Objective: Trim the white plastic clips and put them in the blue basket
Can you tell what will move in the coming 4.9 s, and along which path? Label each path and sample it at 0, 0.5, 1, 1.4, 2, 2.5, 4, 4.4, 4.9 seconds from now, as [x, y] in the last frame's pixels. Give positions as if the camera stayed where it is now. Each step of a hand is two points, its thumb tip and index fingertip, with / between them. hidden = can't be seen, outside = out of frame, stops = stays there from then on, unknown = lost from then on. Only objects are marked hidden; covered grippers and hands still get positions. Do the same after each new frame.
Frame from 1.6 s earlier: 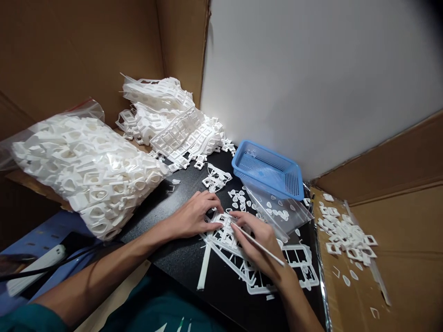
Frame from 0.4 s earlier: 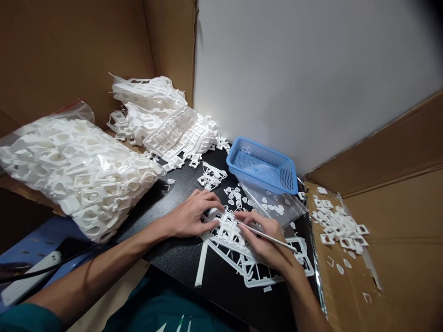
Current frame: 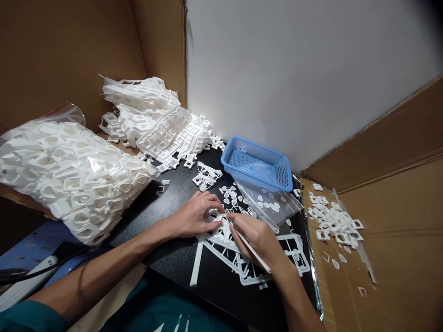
white-handled craft knife: [251, 248] [246, 247] [244, 243] [228, 258] [238, 259] [276, 234] [281, 242] [273, 236] [272, 247]
white plastic sheet of clips: [226, 234] [223, 234] [222, 234] [219, 236] [223, 231] [232, 233] [234, 232] [238, 233] [237, 236]
left hand: [223, 223]/[224, 216] [223, 224]/[224, 216] [224, 225]/[224, 216] [222, 224]/[223, 216] [222, 224]/[222, 216] [219, 223]/[223, 215] [229, 226]/[233, 218] [239, 226]/[244, 221] [240, 229]/[243, 220]
right hand: [234, 227]/[226, 223] [233, 225]/[229, 231] [232, 225]/[226, 227] [229, 226]/[221, 230] [236, 225]/[229, 230] [251, 217]/[251, 222] [264, 221]/[258, 220] [257, 222]/[255, 225] [255, 230]/[249, 228]

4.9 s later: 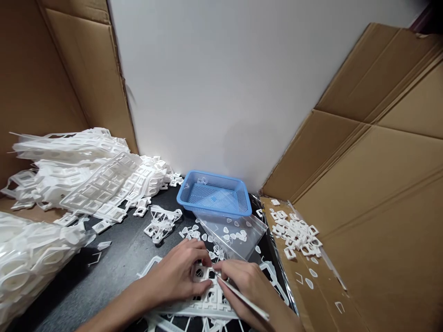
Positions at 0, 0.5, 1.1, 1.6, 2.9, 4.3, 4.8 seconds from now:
white-handled craft knife: [243, 298] [233, 325] [262, 296] [257, 315] [261, 319] [271, 304] [259, 308]
white plastic sheet of clips: [204, 296] [198, 302] [199, 298] [194, 297] [193, 298] [192, 294] [185, 290]
left hand: [207, 285]/[210, 270] [208, 287]/[209, 272] [207, 286]/[205, 274] [209, 287]/[206, 274] [210, 286]/[207, 274] [201, 278]/[209, 271] [219, 282]/[224, 277]
right hand: [222, 280]/[215, 280] [224, 283]/[217, 290] [234, 277]/[229, 278] [234, 286]/[226, 288] [235, 287]/[230, 295] [239, 282]/[240, 291] [235, 284]/[225, 283]

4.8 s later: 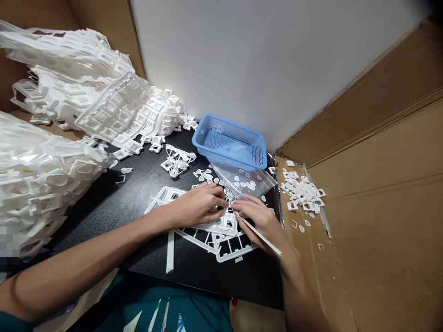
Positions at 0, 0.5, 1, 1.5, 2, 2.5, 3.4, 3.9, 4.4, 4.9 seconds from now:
white-handled craft knife: [258, 233] [265, 232] [260, 236] [256, 236] [256, 248] [255, 227] [261, 251] [255, 270] [252, 249] [246, 253]
left hand: [226, 212]/[229, 211] [226, 213]/[230, 211] [226, 213]/[229, 211] [226, 213]/[233, 209] [226, 213]/[231, 208] [225, 201]/[229, 200] [216, 246]/[233, 229] [216, 245]/[233, 228] [205, 242]/[224, 230] [203, 242]/[224, 230]
right hand: [240, 216]/[231, 214] [244, 213]/[239, 213] [241, 217]/[236, 217] [242, 215]/[236, 218] [243, 215]/[238, 219] [240, 208]/[237, 208] [240, 232]/[234, 232] [245, 234]/[237, 234] [234, 227]/[229, 229] [228, 230]/[222, 231]

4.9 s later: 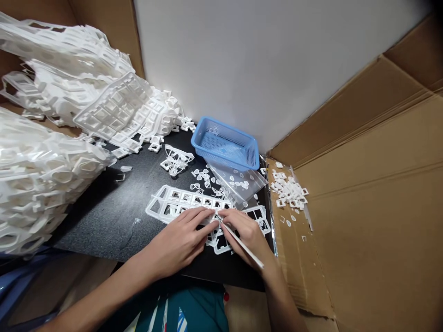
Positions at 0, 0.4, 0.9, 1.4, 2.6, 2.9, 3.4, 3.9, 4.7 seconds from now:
white-handled craft knife: [242, 243] [250, 265] [233, 234] [225, 257] [223, 240] [220, 237] [212, 237] [207, 257] [210, 242]
left hand: [202, 236]/[221, 224] [202, 237]/[220, 226] [189, 237]/[209, 222] [191, 240]/[210, 223] [178, 238]/[197, 224] [178, 239]/[196, 220] stops
right hand: [225, 224]/[220, 225] [237, 225]/[233, 223] [216, 220]/[212, 222] [215, 224]/[209, 225] [210, 216]/[203, 214] [202, 220]/[195, 218] [198, 218]/[195, 222] [199, 224]/[193, 220] [199, 220]/[197, 222]

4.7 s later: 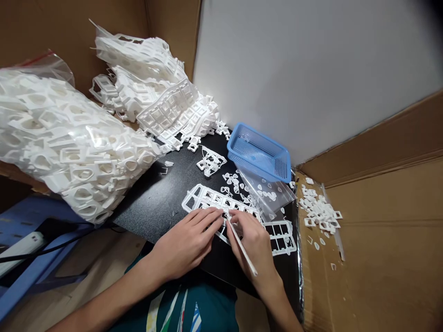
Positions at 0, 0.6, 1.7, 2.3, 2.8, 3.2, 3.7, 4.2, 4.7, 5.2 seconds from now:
white-handled craft knife: [242, 246] [239, 260] [245, 234] [267, 214] [290, 223] [309, 224] [285, 221] [280, 219] [288, 213] [287, 203]
white plastic sheet of clips: [221, 207] [221, 208] [218, 207] [226, 211] stops
left hand: [212, 238]/[226, 222] [213, 239]/[226, 221] [200, 226]/[215, 220] [199, 227]/[211, 227] [220, 221]/[223, 217] [224, 222]/[226, 221] [234, 202]/[236, 201] [242, 183]/[239, 183] [243, 185]/[241, 189] [239, 201]/[237, 203]
right hand: [231, 222]/[229, 225] [233, 227]/[226, 228] [224, 218]/[220, 218] [263, 196]/[264, 203] [259, 215]/[256, 215] [278, 208]/[278, 207] [260, 209]/[261, 213] [258, 209]/[251, 213] [263, 196]/[257, 199] [264, 190]/[260, 194]

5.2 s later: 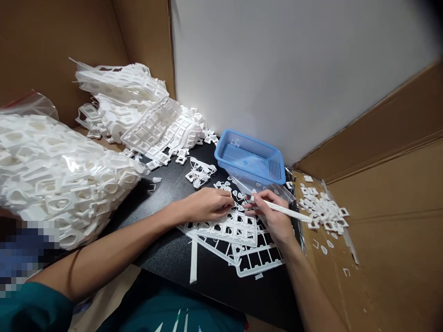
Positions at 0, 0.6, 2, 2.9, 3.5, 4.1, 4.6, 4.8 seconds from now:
white-handled craft knife: [280, 208] [283, 219] [275, 219] [290, 224] [294, 229] [285, 238] [289, 232] [291, 232]
white plastic sheet of clips: [220, 225] [219, 227] [209, 228] [213, 224] stops
left hand: [231, 211]/[230, 213] [231, 223]/[226, 215] [242, 225]/[239, 214] [245, 224]/[240, 218] [239, 226]/[243, 215] [238, 222]/[246, 215] [238, 220]/[241, 216] [242, 218]/[240, 216]
right hand: [254, 197]/[252, 201] [255, 216]/[260, 225] [251, 222]/[252, 227] [259, 215]/[258, 221] [261, 217]/[263, 225] [255, 224]/[257, 231] [258, 218]/[259, 226] [259, 217]/[260, 225]

